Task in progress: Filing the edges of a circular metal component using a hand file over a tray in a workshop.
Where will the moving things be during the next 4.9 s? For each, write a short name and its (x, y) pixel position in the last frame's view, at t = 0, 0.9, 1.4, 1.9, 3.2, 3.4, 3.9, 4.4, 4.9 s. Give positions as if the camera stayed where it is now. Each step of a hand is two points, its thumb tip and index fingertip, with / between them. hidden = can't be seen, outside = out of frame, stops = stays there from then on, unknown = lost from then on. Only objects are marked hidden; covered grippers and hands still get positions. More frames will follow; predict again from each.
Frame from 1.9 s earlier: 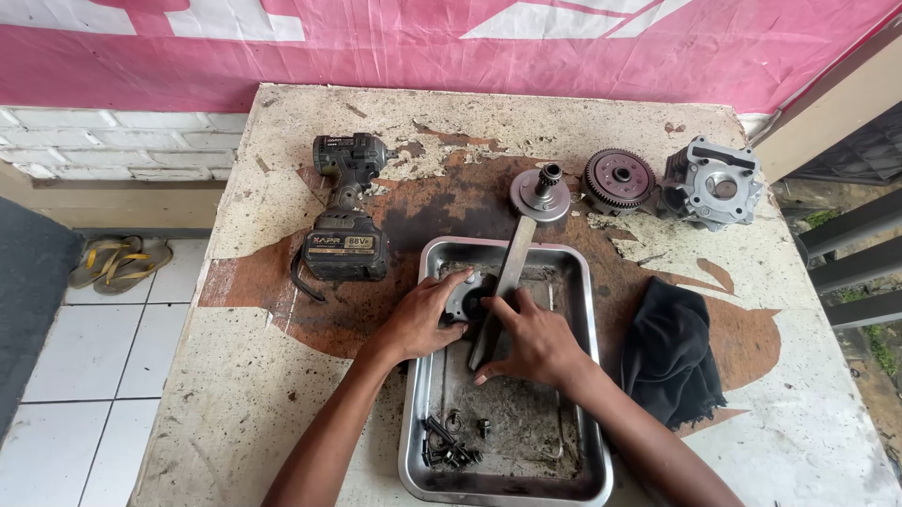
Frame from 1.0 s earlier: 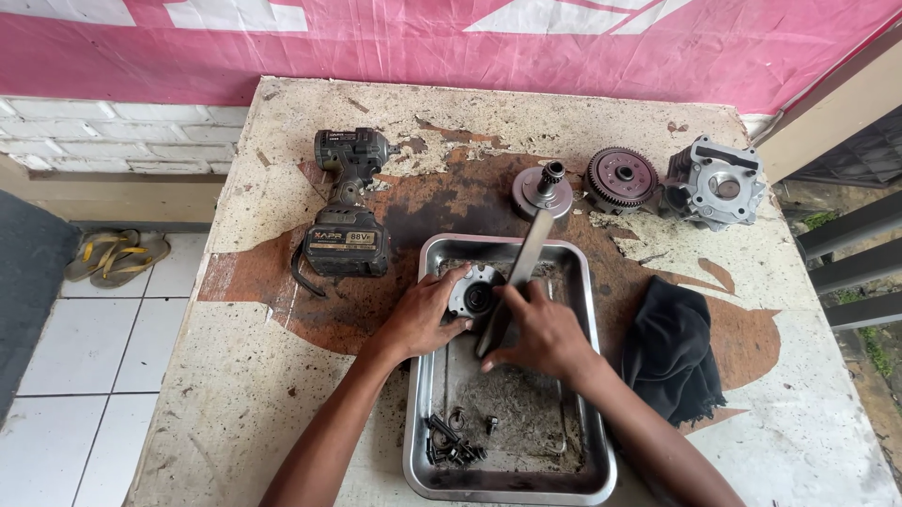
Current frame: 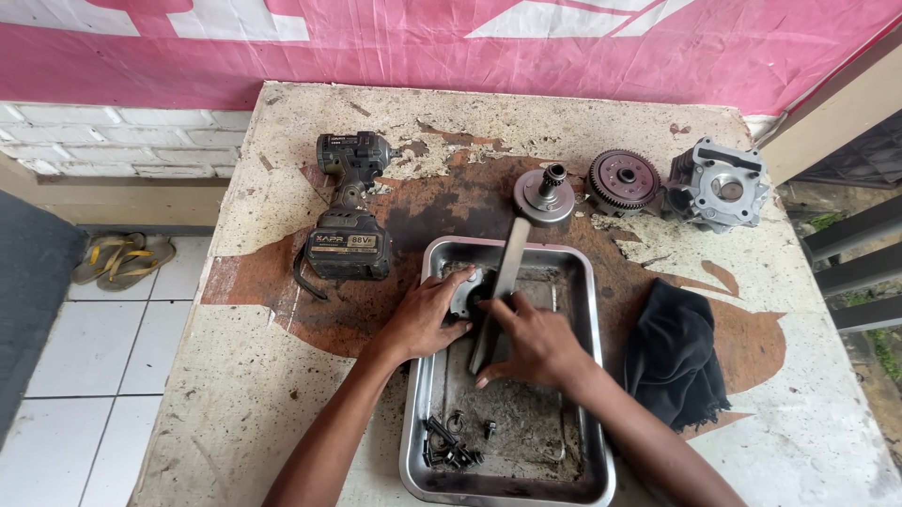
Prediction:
flat metal hand file: (499, 296) (517, 279) (506, 289) (523, 282) (514, 287) (525, 275) (534, 265) (538, 263) (529, 261)
right hand: (479, 385)/(481, 301) (487, 369)/(498, 288) (483, 374)/(484, 297) (490, 366)/(503, 289) (479, 371)/(494, 294) (488, 353)/(506, 278) (494, 338)/(516, 271) (499, 336)/(522, 270) (493, 339)/(510, 269)

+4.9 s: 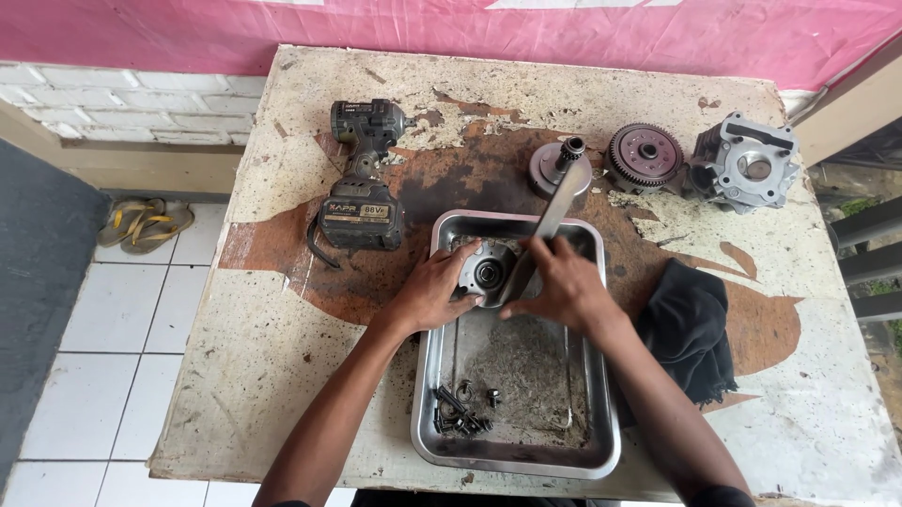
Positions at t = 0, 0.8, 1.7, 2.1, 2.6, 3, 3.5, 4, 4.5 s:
flat metal hand file: (541, 234) (548, 233) (552, 227) (531, 240) (533, 242) (524, 249) (521, 252) (527, 247) (541, 243)
right hand: (501, 311)/(521, 242) (505, 306)/(526, 241) (512, 301)/(531, 234) (499, 316)/(508, 247) (492, 316)/(513, 247) (488, 331)/(497, 258) (485, 333)/(495, 262) (485, 325)/(500, 253) (492, 316)/(514, 250)

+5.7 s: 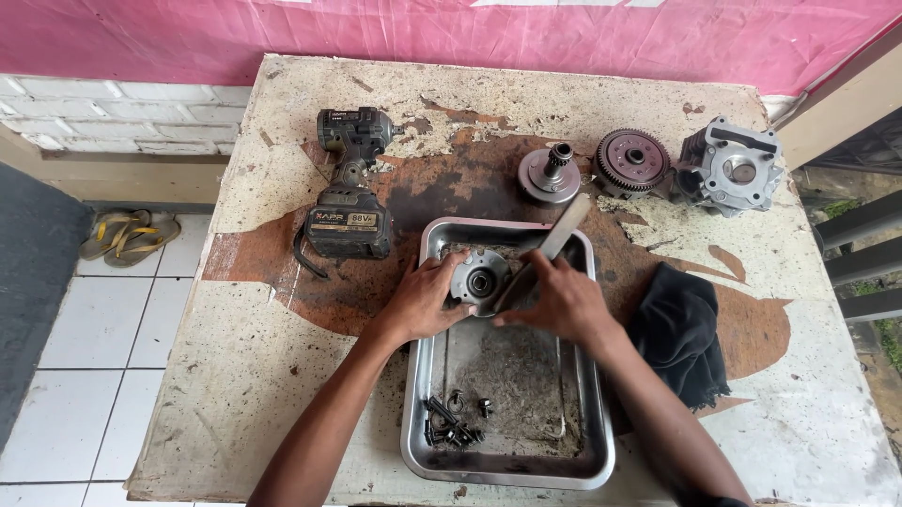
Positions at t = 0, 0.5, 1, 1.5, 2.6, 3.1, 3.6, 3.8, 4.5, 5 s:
flat metal hand file: (541, 255) (546, 252) (533, 257) (522, 256) (541, 246) (539, 246) (543, 247) (521, 272) (536, 242) (524, 253)
right hand: (496, 323)/(521, 261) (509, 320)/(530, 260) (497, 331)/(510, 262) (490, 339)/(497, 255) (505, 321)/(517, 239) (508, 324)/(519, 243) (507, 317)/(527, 239) (495, 352)/(500, 271) (512, 323)/(520, 243) (499, 335)/(498, 256)

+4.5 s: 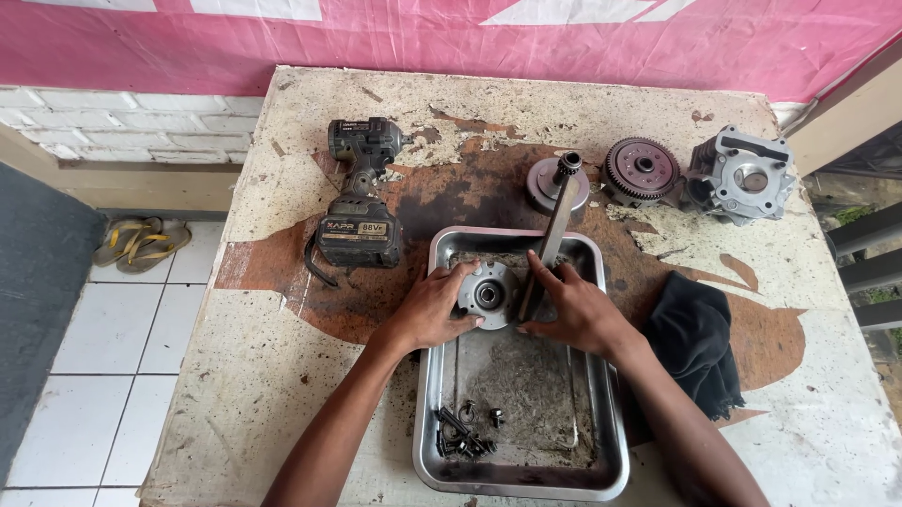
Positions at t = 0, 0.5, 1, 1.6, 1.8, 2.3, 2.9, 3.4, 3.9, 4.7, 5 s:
flat metal hand file: (547, 249) (535, 260) (520, 274) (527, 267) (548, 246) (551, 247) (528, 267) (598, 217) (553, 232) stops
left hand: (476, 318)/(478, 268) (475, 318)/(475, 270) (475, 318)/(475, 267) (476, 318)/(476, 267) (476, 319)/(475, 268) (476, 318)/(476, 267) (476, 318)/(476, 268) (473, 319)/(484, 266) (470, 310)/(478, 255) (470, 302)/(482, 252) (464, 299)/(460, 279)
right hand: (522, 330)/(530, 250) (509, 342)/(508, 263) (496, 356)/(494, 276) (500, 350)/(501, 269) (509, 324)/(524, 246) (507, 322)/(522, 245) (496, 353)/(495, 271) (561, 294)/(574, 220) (531, 318)/(532, 233) (515, 310)/(530, 223) (520, 313)/(529, 226)

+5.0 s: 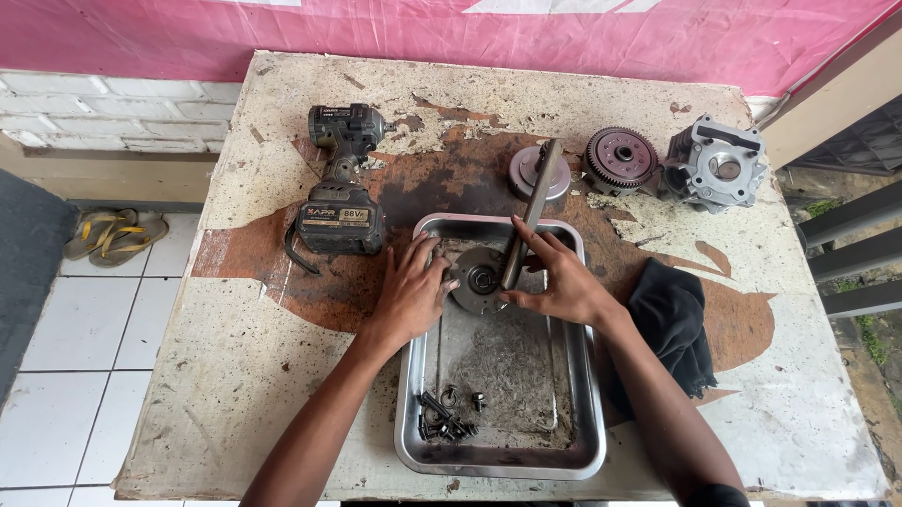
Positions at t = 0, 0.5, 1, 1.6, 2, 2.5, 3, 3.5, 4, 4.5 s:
flat metal hand file: (531, 215) (526, 230) (495, 236) (504, 228) (521, 237) (522, 246) (522, 252) (515, 252) (523, 252) (528, 272)
left hand: (449, 288)/(445, 268) (478, 304)/(456, 249) (484, 309)/(463, 246) (481, 312)/(471, 250) (479, 310)/(474, 248) (481, 313)/(480, 251) (474, 309)/(480, 253) (466, 309)/(479, 254) (464, 308)/(474, 258) (463, 313)/(469, 262)
right hand: (504, 300)/(513, 213) (506, 320)/(510, 235) (508, 309)/(510, 253) (491, 282)/(517, 261) (519, 282)/(512, 255) (502, 334)/(504, 253) (499, 348)/(506, 247) (495, 350)/(495, 254) (494, 345)/(505, 251) (477, 341)/(515, 269)

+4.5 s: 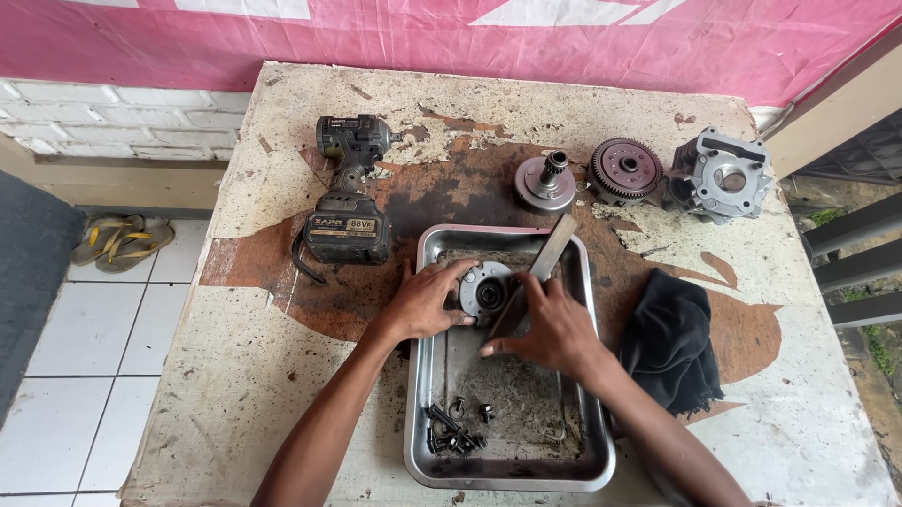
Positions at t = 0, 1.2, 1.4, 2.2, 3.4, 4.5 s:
flat metal hand file: (530, 277) (549, 250) (505, 281) (518, 268) (535, 270) (542, 268)
right hand: (479, 347)/(516, 274) (486, 310)/(532, 247) (460, 362)/(490, 282) (473, 349)/(499, 271) (507, 348)/(520, 262) (658, 479)/(657, 421)

